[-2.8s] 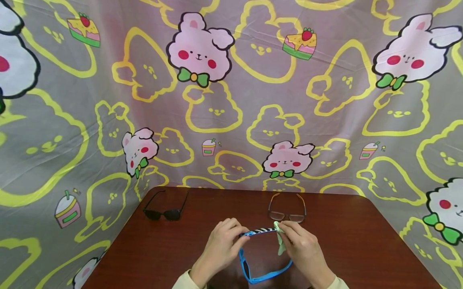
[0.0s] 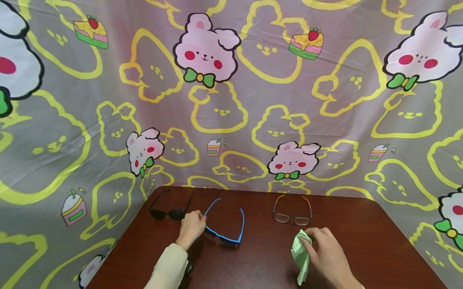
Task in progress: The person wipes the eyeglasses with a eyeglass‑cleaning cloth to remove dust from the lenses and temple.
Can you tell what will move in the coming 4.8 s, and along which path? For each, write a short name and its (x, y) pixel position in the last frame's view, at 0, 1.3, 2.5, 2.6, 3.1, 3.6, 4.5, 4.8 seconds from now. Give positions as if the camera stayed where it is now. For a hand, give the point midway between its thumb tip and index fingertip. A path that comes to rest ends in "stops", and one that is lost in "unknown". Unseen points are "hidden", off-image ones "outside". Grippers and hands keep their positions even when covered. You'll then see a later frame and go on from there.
blue-framed sunglasses: (222, 235) (217, 214) (223, 209) (216, 208) stops
light green cleaning cloth: (301, 255) (291, 266) (290, 265) (291, 265) (293, 267) (293, 266) (292, 265) (294, 261)
left hand: (204, 219) (199, 212) (224, 198) (234, 202) (265, 213) (274, 215) (277, 219) (281, 218)
right hand: (302, 238) (289, 251) (289, 257) (290, 258) (292, 258) (294, 260) (294, 257) (296, 252)

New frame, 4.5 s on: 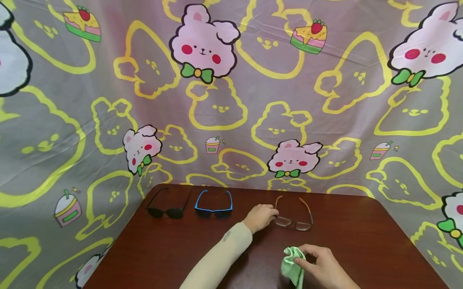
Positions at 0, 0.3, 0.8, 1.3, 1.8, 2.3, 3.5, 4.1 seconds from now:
light green cleaning cloth: (292, 267) (294, 263) (299, 255) (306, 252) (311, 248) (313, 238) (304, 234) (304, 233)
clear eyeglasses with orange temples: (294, 221) (296, 221) (295, 216) (284, 215) (281, 223) (281, 227) stops
left hand: (277, 219) (281, 218) (279, 214) (266, 212) (259, 220) stops
right hand: (294, 259) (296, 254) (304, 243) (311, 239) (313, 232) (312, 226) (302, 234) (301, 235)

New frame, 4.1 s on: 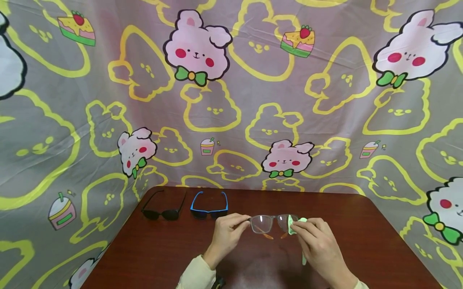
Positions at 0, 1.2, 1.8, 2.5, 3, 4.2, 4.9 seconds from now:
light green cleaning cloth: (297, 229) (293, 230) (293, 230) (301, 245) (291, 225) (287, 223) (287, 224)
clear eyeglasses with orange temples: (275, 222) (278, 225) (279, 228) (280, 230) (279, 229) (272, 227) (270, 226)
left hand: (251, 220) (256, 224) (259, 227) unknown
right hand: (294, 230) (290, 231) (290, 229) (294, 221) (288, 225) (279, 235) (278, 238)

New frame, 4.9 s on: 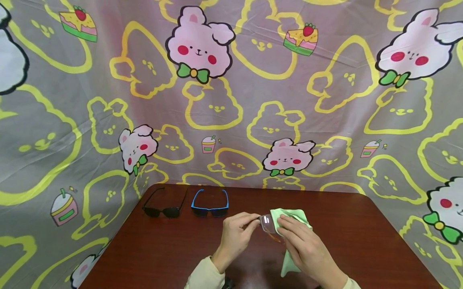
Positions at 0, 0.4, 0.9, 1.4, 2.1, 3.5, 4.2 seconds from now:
light green cleaning cloth: (289, 222) (287, 222) (284, 222) (282, 222) (281, 223) (286, 259) (304, 249)
clear eyeglasses with orange temples: (271, 224) (271, 224) (270, 225) (270, 226) (270, 227) (268, 211) (261, 210)
left hand: (261, 219) (262, 220) (263, 220) (264, 220) (264, 221) (247, 211) (239, 211)
right hand: (280, 236) (279, 236) (276, 236) (273, 235) (271, 236) (287, 238) (308, 223)

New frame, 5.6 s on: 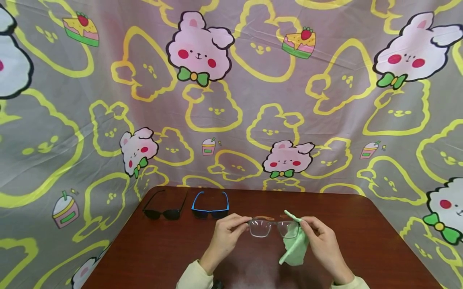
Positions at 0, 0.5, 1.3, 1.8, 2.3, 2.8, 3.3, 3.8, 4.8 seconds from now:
light green cleaning cloth: (295, 243) (297, 243) (295, 242) (295, 242) (296, 245) (295, 250) (296, 255) stops
clear eyeglasses with orange temples: (274, 226) (273, 228) (274, 230) (274, 235) (275, 235) (273, 234) (271, 234) (272, 235) (270, 242)
left hand: (250, 223) (248, 222) (251, 222) (252, 235) (251, 235) (251, 231) (253, 229) (254, 231) (252, 238)
right hand: (300, 221) (300, 223) (299, 224) (299, 224) (299, 228) (298, 230) (296, 238) (297, 237) (301, 235)

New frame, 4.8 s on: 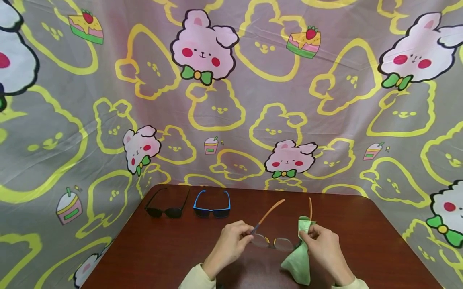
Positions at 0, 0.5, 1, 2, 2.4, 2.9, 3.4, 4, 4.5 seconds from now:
light green cleaning cloth: (300, 254) (303, 254) (305, 252) (310, 250) (312, 249) (313, 247) (321, 241) (313, 247) (304, 246)
clear eyeglasses with orange temples: (272, 242) (270, 243) (268, 244) (266, 243) (264, 244) (261, 244) (257, 231) (261, 222) (266, 218)
left hand: (254, 238) (254, 238) (252, 239) (251, 238) (251, 238) (248, 238) (240, 226) (241, 219) (244, 217)
right hand: (303, 236) (306, 234) (309, 233) (314, 229) (317, 228) (319, 225) (322, 221) (312, 224) (302, 226)

